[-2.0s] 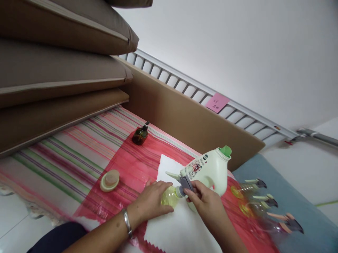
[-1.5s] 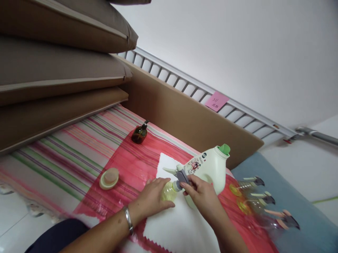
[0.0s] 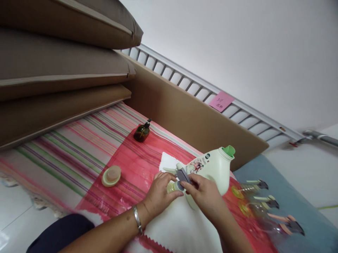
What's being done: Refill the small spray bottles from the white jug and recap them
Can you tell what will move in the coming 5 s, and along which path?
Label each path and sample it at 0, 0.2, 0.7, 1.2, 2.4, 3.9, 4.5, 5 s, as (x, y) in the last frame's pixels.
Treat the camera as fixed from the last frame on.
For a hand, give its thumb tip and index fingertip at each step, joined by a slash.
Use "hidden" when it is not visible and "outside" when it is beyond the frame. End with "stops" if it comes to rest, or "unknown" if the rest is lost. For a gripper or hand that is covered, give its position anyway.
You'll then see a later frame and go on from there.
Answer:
yellow spray bottle with grey trigger head: (173, 187) (173, 188) (174, 188) (174, 188) (172, 193) (169, 196) (174, 189) (173, 191)
left hand: (183, 193)/(178, 182) (183, 194)/(182, 183) (185, 196)/(183, 182) (186, 198)/(182, 183) (183, 193)/(184, 184) (184, 193)/(185, 189) (187, 199)/(181, 184) (184, 195)/(182, 186)

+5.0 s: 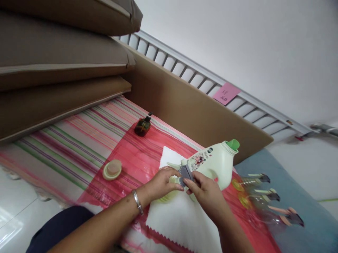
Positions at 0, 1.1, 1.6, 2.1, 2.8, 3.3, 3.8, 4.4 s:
yellow spray bottle with grey trigger head: (174, 185) outside (298, 246) (284, 240) stops
round dark green bottle: (142, 127) (142, 127) (142, 127) (142, 127) (142, 127) (152, 138) (170, 178) (170, 182)
black pump head with tube: (148, 117) (148, 117) (148, 117) (148, 117) (148, 117) (162, 129) (184, 170) (180, 170)
right hand: (185, 178)/(188, 185) (325, 250)/outside (317, 246)/(321, 249) (331, 213)/(322, 206) (151, 120)/(153, 110) (163, 126)/(162, 128) (184, 168)/(185, 162) (178, 172)/(184, 166)

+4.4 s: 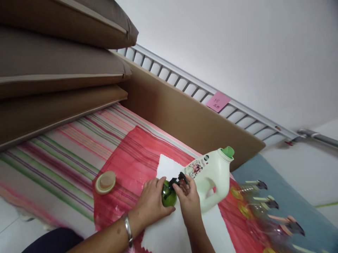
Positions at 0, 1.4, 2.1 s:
black pump head with tube: (177, 181) (182, 183) (202, 179)
left hand: (172, 208)/(167, 179) (173, 213)/(169, 180) (175, 206)/(173, 191)
right hand: (175, 183)/(181, 176) (180, 182)/(193, 169) (198, 180)/(204, 172)

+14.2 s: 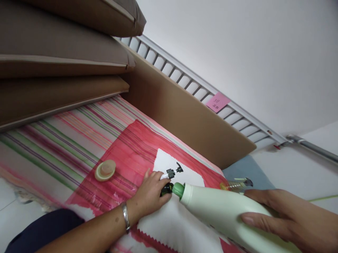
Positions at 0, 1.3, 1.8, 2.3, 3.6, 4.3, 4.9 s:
black pump head with tube: (173, 171) (173, 171) (173, 171) (173, 171) (188, 162) (181, 175) (173, 178)
white jug with green spout: (230, 214) hidden hidden (209, 169) (194, 152) stops
left hand: (170, 195)/(173, 183) (169, 193)/(171, 181) (167, 187)/(168, 178) (168, 187)/(168, 177) (168, 189)/(169, 176) (162, 203)/(162, 169) (165, 204)/(165, 177)

